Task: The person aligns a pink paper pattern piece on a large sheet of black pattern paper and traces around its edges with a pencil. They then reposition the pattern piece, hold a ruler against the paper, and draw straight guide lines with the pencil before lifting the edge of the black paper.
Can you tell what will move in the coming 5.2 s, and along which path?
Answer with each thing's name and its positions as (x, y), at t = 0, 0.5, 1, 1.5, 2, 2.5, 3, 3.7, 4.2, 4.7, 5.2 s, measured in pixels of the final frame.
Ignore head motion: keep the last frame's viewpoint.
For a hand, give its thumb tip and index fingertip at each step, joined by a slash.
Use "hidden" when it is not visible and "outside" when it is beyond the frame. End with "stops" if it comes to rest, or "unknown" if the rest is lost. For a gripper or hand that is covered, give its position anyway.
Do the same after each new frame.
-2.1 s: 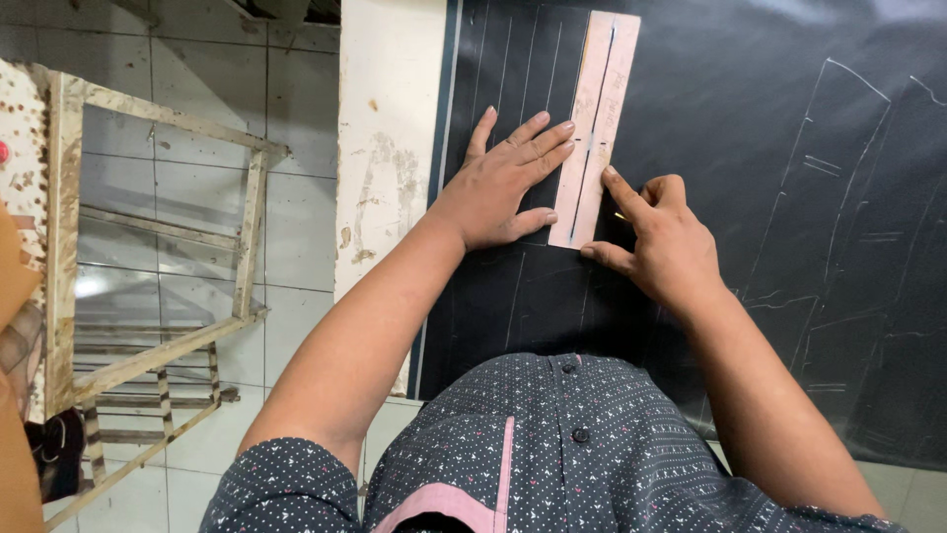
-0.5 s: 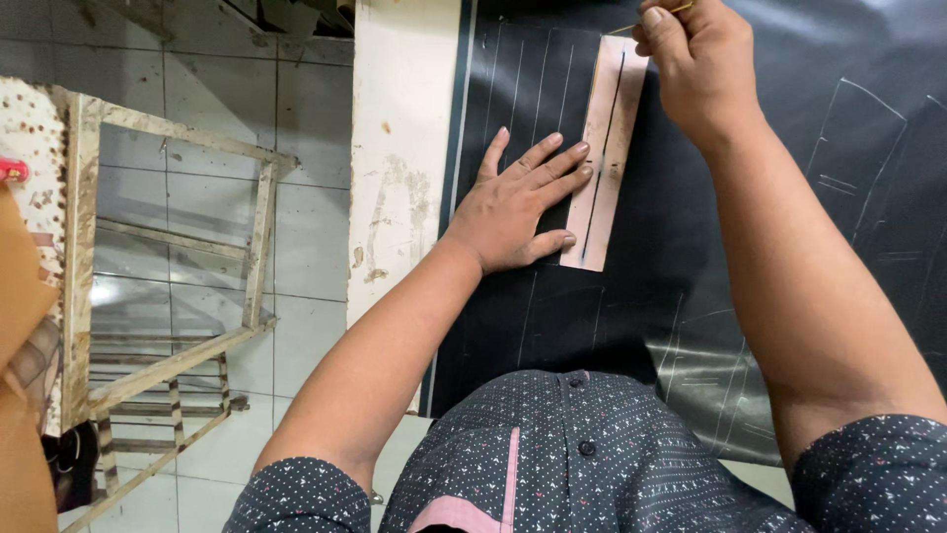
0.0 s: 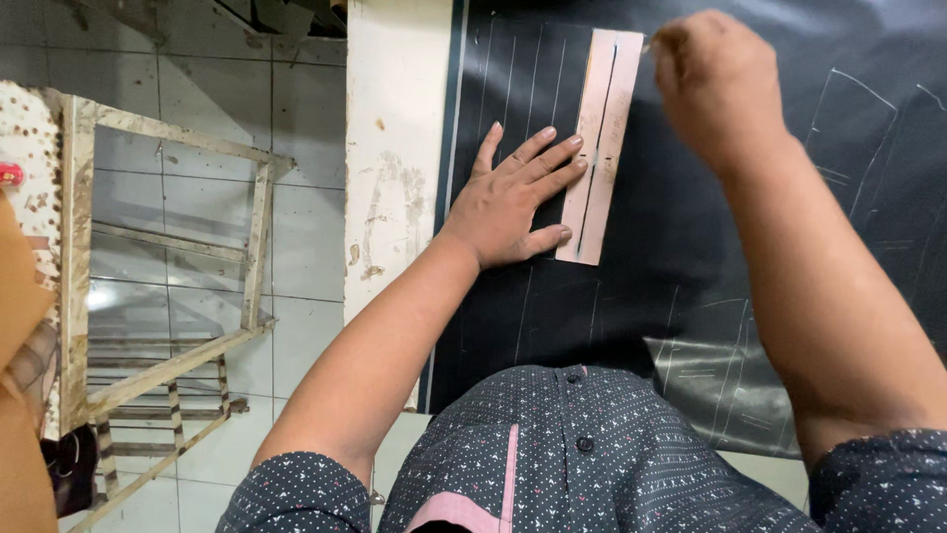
pink paper pattern strip: (601, 147) (601, 146) (600, 145) (601, 146) (602, 148) (602, 147) (643, 153) stops
thin yellow pencil: (651, 43) (611, 272) (593, 265) (615, 163) (640, 51) (634, 148) (663, 237) (666, 245) (663, 248) (660, 249) (670, 238)
left hand: (567, 238)/(583, 163) (566, 236)/(582, 166) (567, 235)/(578, 169) (569, 237)/(579, 171) (568, 238)/(580, 171) (565, 233)/(577, 170) (594, 238)/(622, 152) (594, 245)/(625, 159) (597, 250)/(620, 174) (599, 244)/(621, 167) (609, 241)/(626, 171)
right hand: (659, 58)/(665, 62) (614, 278)/(616, 269) (595, 269)/(595, 262) (600, 217)/(605, 208) (650, 55)/(649, 48) (635, 146)/(638, 149) (642, 258)/(658, 209) (631, 276)/(652, 213) (633, 275)/(652, 213) (631, 275)/(653, 211) (658, 251)/(661, 212)

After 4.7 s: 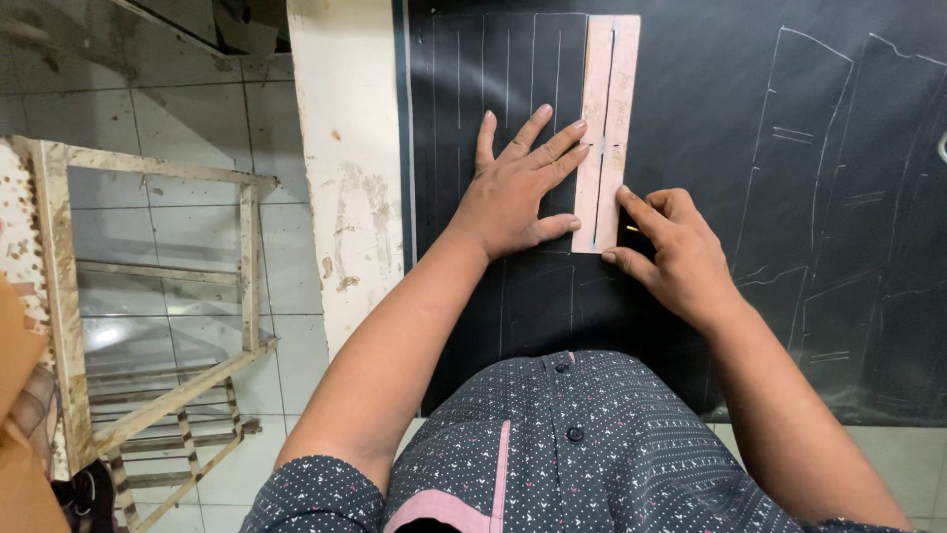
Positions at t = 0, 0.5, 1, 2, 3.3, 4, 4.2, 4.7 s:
thin yellow pencil: (633, 228) (642, 216) (655, 30) (648, 250) hidden (635, 6) (638, 10) (638, 119)
right hand: (608, 257)/(622, 190) (631, 230)/(630, 191) (672, 29)/(658, 28) (618, 260)/(632, 204) (723, 148)/(702, 156) outside outside/(648, 6) (655, 70)/(665, 72)

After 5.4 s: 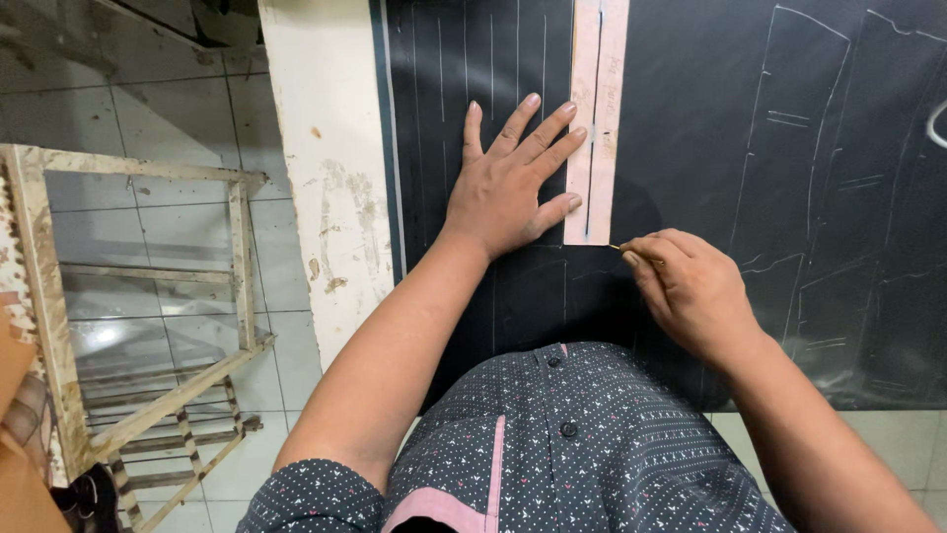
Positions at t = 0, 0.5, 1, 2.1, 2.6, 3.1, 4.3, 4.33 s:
pink paper pattern strip: (596, 120) (594, 120) (595, 123) (595, 122) (636, 122) stops
thin yellow pencil: (626, 250) (603, 241) hidden hidden (671, 219) (664, 224) stops
left hand: (575, 204)/(580, 133) (576, 203)/(579, 134) (575, 208)/(577, 137) (567, 207)/(577, 135) (600, 213)/(618, 129) (597, 216)/(612, 132) (605, 212)/(624, 140) (605, 212)/(624, 140)
right hand: (629, 259)/(631, 250) (603, 250)/(601, 242) (605, 187)/(610, 179) (661, 131)/(656, 123) (645, 244)/(663, 188) (639, 248)/(651, 190) stops

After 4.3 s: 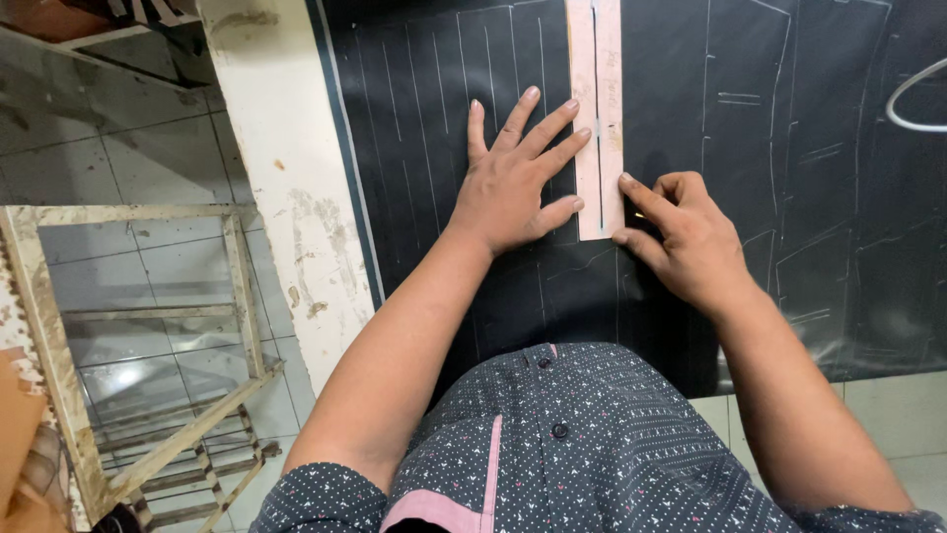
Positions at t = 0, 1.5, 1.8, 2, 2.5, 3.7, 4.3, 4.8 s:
thin yellow pencil: (639, 215) hidden outside outside outside (638, 247) (639, 231) (617, 218)
right hand: (622, 237)/(623, 182) (675, 113)/(666, 114) outside outside outside (635, 252)/(641, 245) (632, 236)/(633, 229) (620, 212)/(628, 202)

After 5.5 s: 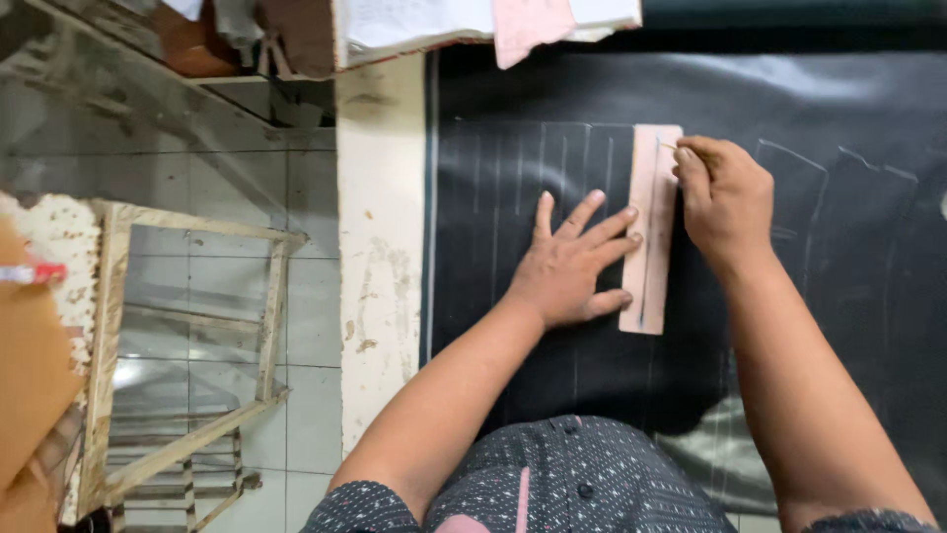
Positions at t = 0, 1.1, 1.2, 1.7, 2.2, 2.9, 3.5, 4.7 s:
pink paper pattern strip: (651, 230) (686, 233) (695, 233) stops
thin yellow pencil: (675, 148) (725, 340) (719, 344) (707, 339) (708, 342) (705, 343) hidden (736, 124)
left hand: (626, 302)/(637, 240) (644, 305)/(660, 233) (653, 306)/(667, 233) (651, 303)/(663, 230) (650, 305)/(666, 232) (650, 304)/(666, 232) (652, 304)/(673, 244) (659, 308)/(683, 256)
right hand: (685, 154)/(686, 150) (701, 344)/(721, 310) (690, 350)/(716, 309) (682, 340)/(699, 299) (682, 340)/(699, 298) (682, 340)/(697, 298) (750, 311)/(742, 303) (747, 115)/(747, 118)

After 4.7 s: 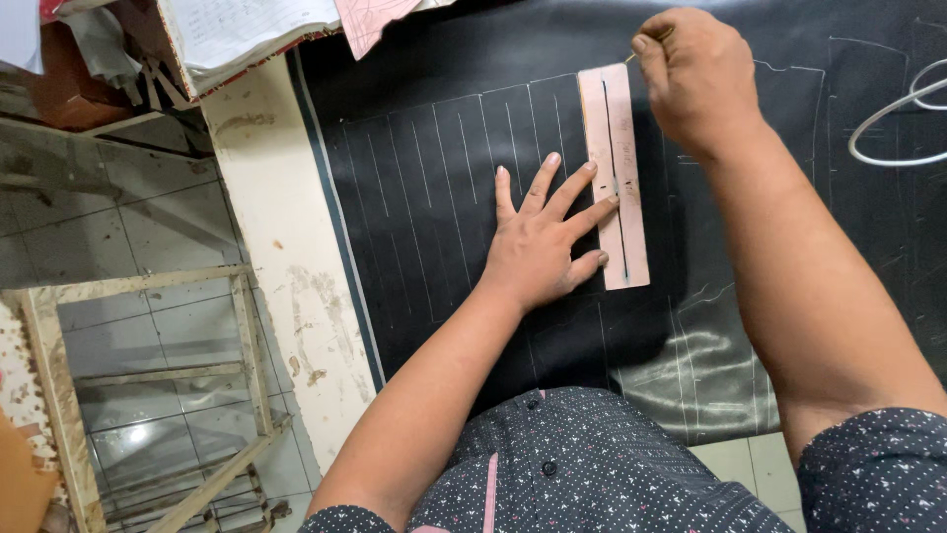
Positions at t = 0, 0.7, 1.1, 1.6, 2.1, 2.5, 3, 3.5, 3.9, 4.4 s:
pink paper pattern strip: (614, 176) (613, 173) (610, 170) (609, 172) (611, 173) (614, 176) (613, 174) (603, 156) stops
thin yellow pencil: (636, 53) (668, 280) (669, 287) (660, 284) (626, 188) (643, 92) (647, 168) (738, 293) (738, 296) (742, 289)
left hand: (604, 261)/(615, 203) (601, 258)/(612, 200) (600, 257)/(609, 199) (598, 257)/(603, 199) (601, 258)/(601, 205) (602, 261)/(603, 208) (600, 257)/(600, 202) (503, 232)/(498, 194) (449, 233)/(424, 189) (494, 239)/(483, 192)
right hand: (644, 42)/(645, 45) (663, 279)/(666, 274) (668, 289)/(667, 282) (646, 283)/(644, 277) (630, 189)/(633, 185) (636, 90)/(633, 84) (642, 163)/(642, 163) (726, 297)/(732, 285) (723, 303)/(737, 291) (726, 297)/(742, 285)

